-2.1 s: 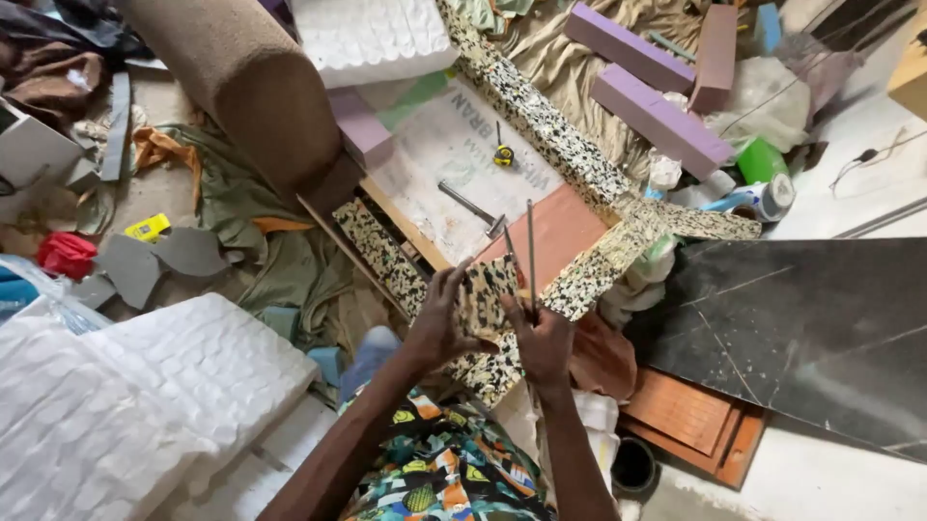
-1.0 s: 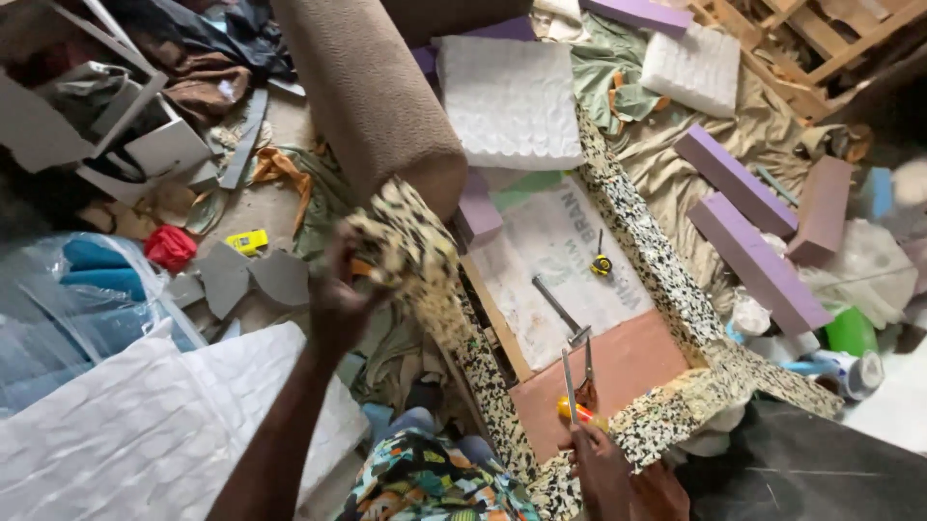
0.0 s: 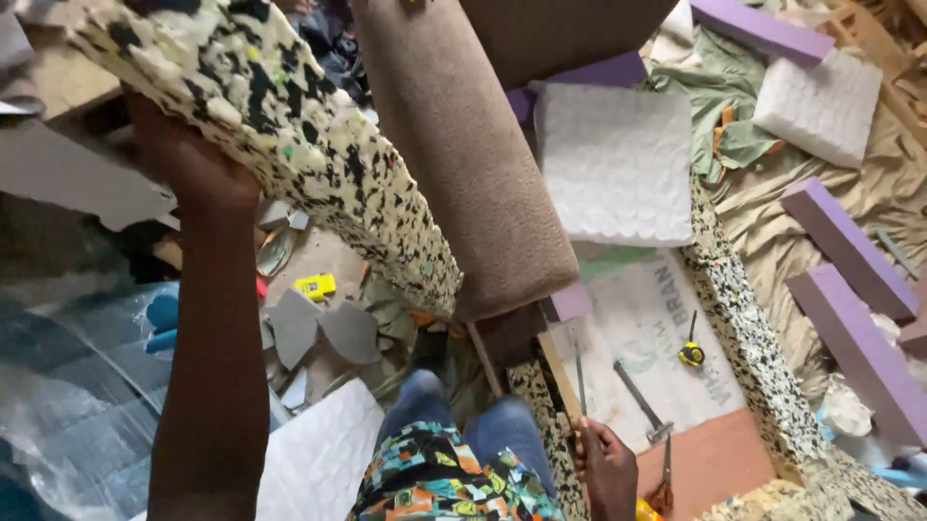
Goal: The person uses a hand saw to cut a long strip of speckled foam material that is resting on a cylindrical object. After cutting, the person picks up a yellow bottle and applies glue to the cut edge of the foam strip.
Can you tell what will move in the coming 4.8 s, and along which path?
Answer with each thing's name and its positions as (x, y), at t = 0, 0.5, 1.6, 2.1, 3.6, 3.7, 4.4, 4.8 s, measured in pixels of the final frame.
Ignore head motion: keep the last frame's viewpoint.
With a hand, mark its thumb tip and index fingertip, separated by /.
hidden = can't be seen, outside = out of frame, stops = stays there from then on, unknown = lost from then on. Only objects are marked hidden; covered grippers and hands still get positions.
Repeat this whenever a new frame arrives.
long speckled foam strip: (297, 145) (558, 42) (471, 187) (493, 191) (476, 176) (473, 175) (487, 184) (489, 192)
thin hand saw blade: (581, 388) (637, 357) (586, 310) (596, 283) (556, 312) (579, 285) (541, 305) (527, 313)
left hand: (140, 93)/(169, 33) (614, 73)/outside (560, 297)/(590, 281) (559, 304)/(593, 273) (576, 290)/(587, 276) (572, 290)/(585, 275) (582, 282)/(589, 268) (555, 293)/(587, 239)
right hand: (586, 419)/(572, 429) (633, 395)/(617, 394) (569, 318)/(554, 315) (579, 319)/(563, 314) (541, 329)/(518, 337) (558, 313)/(539, 315) (523, 319)/(506, 317) (513, 334)/(497, 323)

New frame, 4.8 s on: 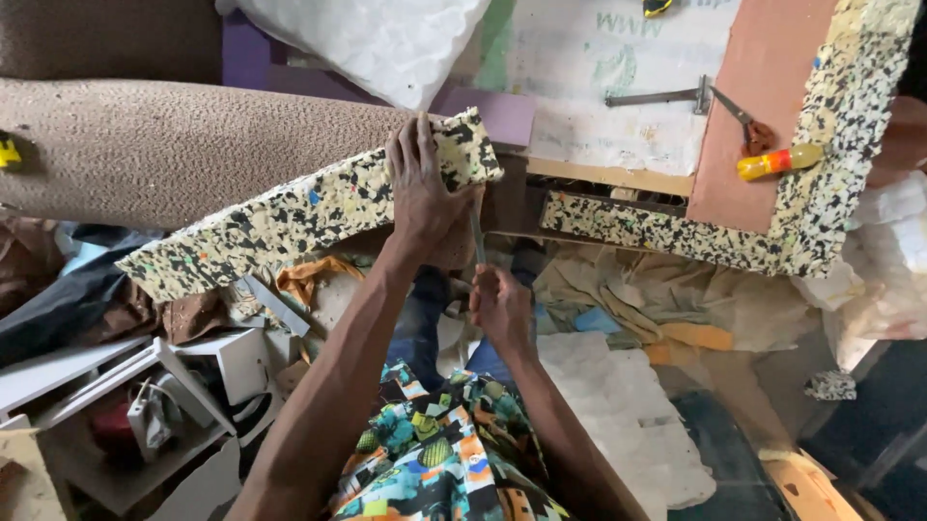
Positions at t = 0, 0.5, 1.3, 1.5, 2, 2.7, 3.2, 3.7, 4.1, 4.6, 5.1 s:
thin hand saw blade: (478, 236) (459, 153) (453, 170) (444, 170) (443, 203) (438, 228) (443, 230) (438, 206) (429, 180) (428, 193) (411, 193)
left hand: (475, 186)/(429, 115) (450, 151)/(442, 123) (437, 150)/(428, 123) (429, 148)/(422, 122) (416, 145)/(401, 119) (435, 156)/(413, 109) (426, 178)/(400, 130) (430, 169)/(409, 124) (413, 153)/(404, 130) (401, 154)/(392, 127) (388, 153)/(372, 124)
right hand: (491, 269)/(471, 275) (469, 200)/(463, 205) (454, 212)/(451, 230) (450, 214)/(451, 232) (446, 238)/(449, 259) (442, 259)/(440, 287) (452, 283)/(448, 294) (448, 255)/(441, 270) (439, 221)/(436, 208) (431, 222)/(432, 235) (425, 243)/(431, 261)

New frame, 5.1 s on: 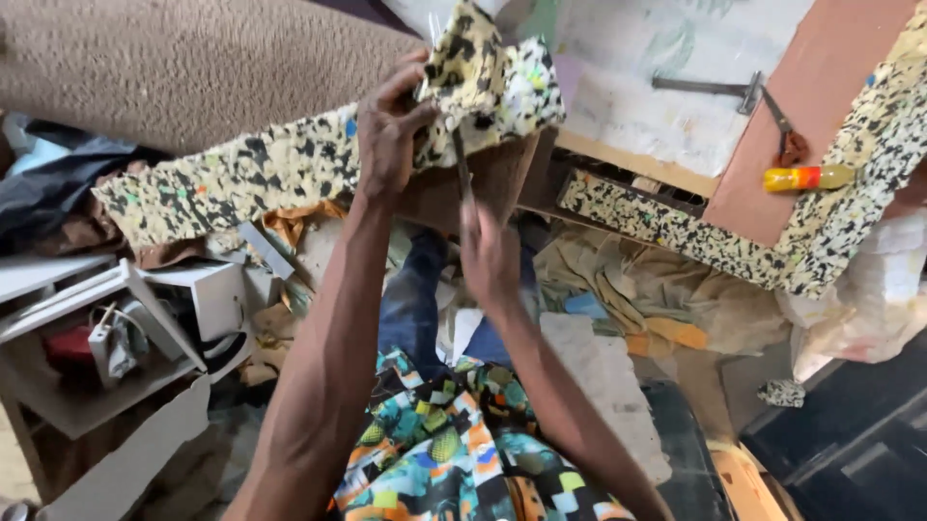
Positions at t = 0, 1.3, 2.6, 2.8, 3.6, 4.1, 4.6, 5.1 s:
long speckled foam strip: (330, 153) (325, 160) (304, 108) (308, 111) (307, 114) (310, 110) (297, 108) (286, 101)
thin hand saw blade: (459, 152) (452, 214) (457, 213) (456, 200) (466, 208) (455, 60) (439, 61) (432, 126)
left hand: (445, 101)/(433, 64) (459, 134)/(413, 35) (451, 158)/(444, 76) (456, 144)/(445, 76) (453, 124)/(448, 87) (448, 105)/(444, 87) (432, 96)/(433, 86) (420, 92)/(414, 73)
right hand: (467, 212)/(467, 231) (460, 279)/(455, 292) (450, 276)/(440, 289) (449, 260)/(439, 281) (463, 284)/(450, 304) (454, 173)/(448, 194) (437, 187)/(431, 212) (424, 199)/(428, 230)

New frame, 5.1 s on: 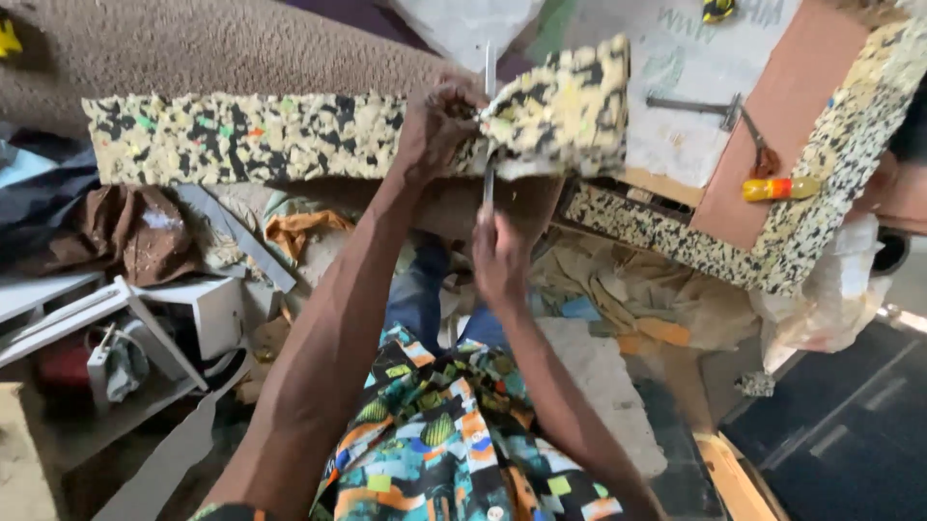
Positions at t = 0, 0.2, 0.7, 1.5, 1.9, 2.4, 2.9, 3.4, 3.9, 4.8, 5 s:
long speckled foam strip: (359, 137) (360, 139) (356, 142) (338, 142) (350, 133) (390, 165) (415, 162) (435, 157) (445, 151) (438, 154) (436, 148)
thin hand saw blade: (490, 159) (488, 203) (482, 197) (460, 210) (461, 227) (490, 249) (509, 239) (531, 239) (554, 219) (517, 90) (519, 218)
left hand: (481, 129)/(483, 114) (473, 118)/(478, 112) (469, 117)/(471, 106) (457, 96)/(443, 87) (486, 185)/(445, 71) (491, 165)/(494, 127) (521, 174)/(535, 134) (552, 170)/(548, 119) (551, 138)/(536, 115) (544, 132)/(537, 106) (542, 125)/(532, 96)
right hand: (484, 226)/(480, 254) (481, 257)/(475, 279) (477, 250)/(470, 277) (453, 261)/(449, 286) (456, 278)/(447, 303) (487, 304)/(474, 329) (506, 296)/(488, 318) (526, 288)/(510, 304) (549, 289)/(529, 310) (525, 197)/(526, 220) (519, 277)/(520, 290)

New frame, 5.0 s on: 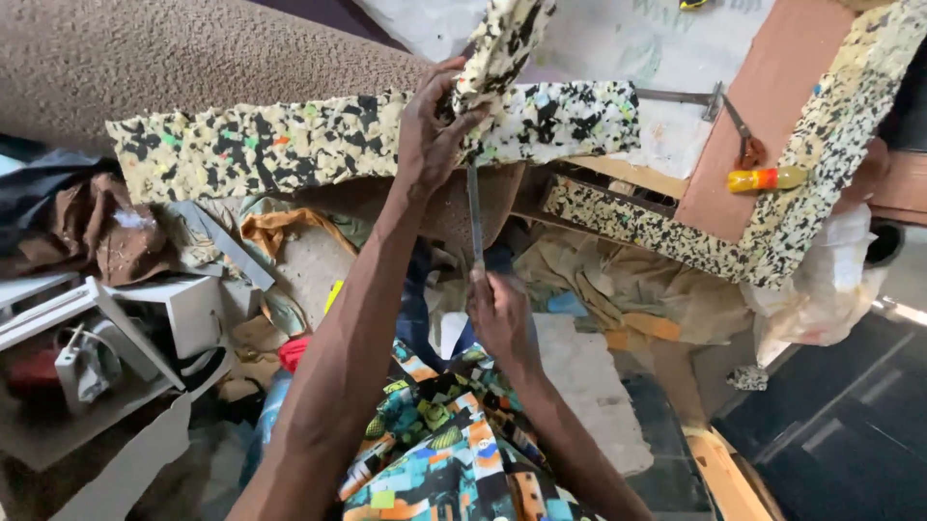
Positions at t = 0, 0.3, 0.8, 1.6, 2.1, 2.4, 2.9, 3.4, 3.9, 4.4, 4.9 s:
long speckled foam strip: (377, 136) (376, 133) (367, 134) (366, 139) (396, 134) (387, 140) (373, 138) (356, 146) (355, 143) (361, 142) (369, 141)
thin hand saw blade: (474, 210) (475, 163) (463, 176) (451, 212) (451, 227) (452, 211) (442, 149) (433, 187) (420, 197) (408, 217) (402, 207)
left hand: (489, 110)/(477, 79) (480, 107)/(470, 75) (458, 101)/(449, 68) (457, 104)/(446, 65) (469, 172)/(437, 86) (448, 152)/(438, 106) (443, 128)/(430, 90) (434, 115)/(426, 98) (410, 104)/(403, 75) (384, 94)/(385, 84) (359, 90)/(359, 73)
right hand: (475, 273)/(475, 285) (473, 194)/(477, 226) (464, 218)/(465, 243) (453, 281)/(444, 305) (449, 271)/(442, 299) (456, 274)/(445, 299) (440, 222)/(440, 254) (435, 233)/(438, 267) (421, 253)/(424, 286) (409, 278)/(412, 310) (403, 273)/(401, 301)

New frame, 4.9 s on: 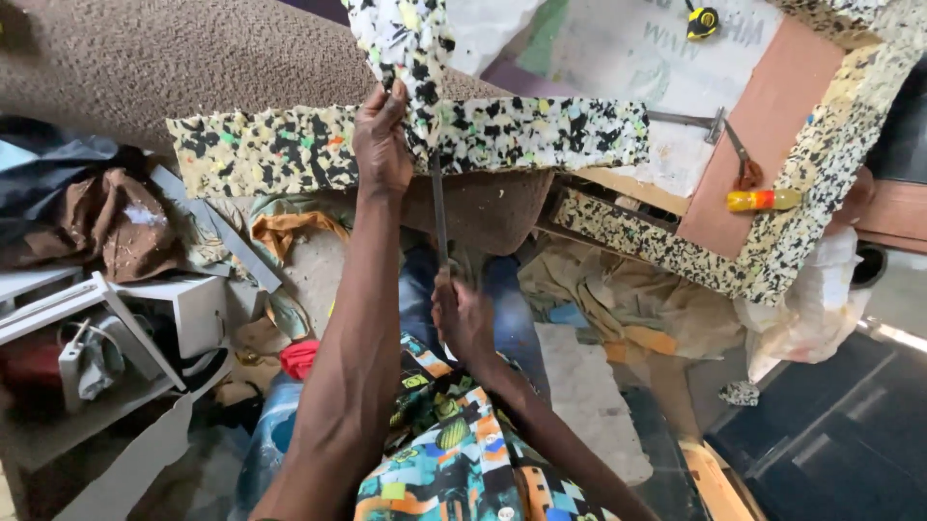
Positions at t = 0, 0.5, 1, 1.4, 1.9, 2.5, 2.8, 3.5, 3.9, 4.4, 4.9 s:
long speckled foam strip: (408, 142) (410, 135) (427, 137) (423, 131) (407, 135) (397, 132) (390, 127) (385, 126) (394, 125) (381, 111) (392, 114)
thin hand saw blade: (439, 205) (428, 219) (431, 233) (434, 218) (430, 119) (401, 78) (421, 189) (398, 152) (388, 122) (372, 118) (381, 180)
left hand: (404, 93)/(402, 77) (379, 80)/(362, 57) (452, 193)/(414, 93) (434, 160)/(407, 117) (417, 139)/(394, 104) (413, 135)/(376, 118) (402, 132)/(361, 115) (387, 120)/(355, 112) (383, 112)/(344, 110) (366, 108)/(334, 110) (363, 104)/(331, 94)
right hand: (440, 268)/(432, 297) (434, 282)/(424, 315) (427, 287)/(426, 305) (439, 274)/(429, 301) (442, 190)/(437, 201) (425, 174)/(427, 208) (425, 239)/(430, 273) (409, 212)/(417, 243) (399, 191)/(413, 223) (396, 204)/(404, 230) (391, 221)/(401, 248)

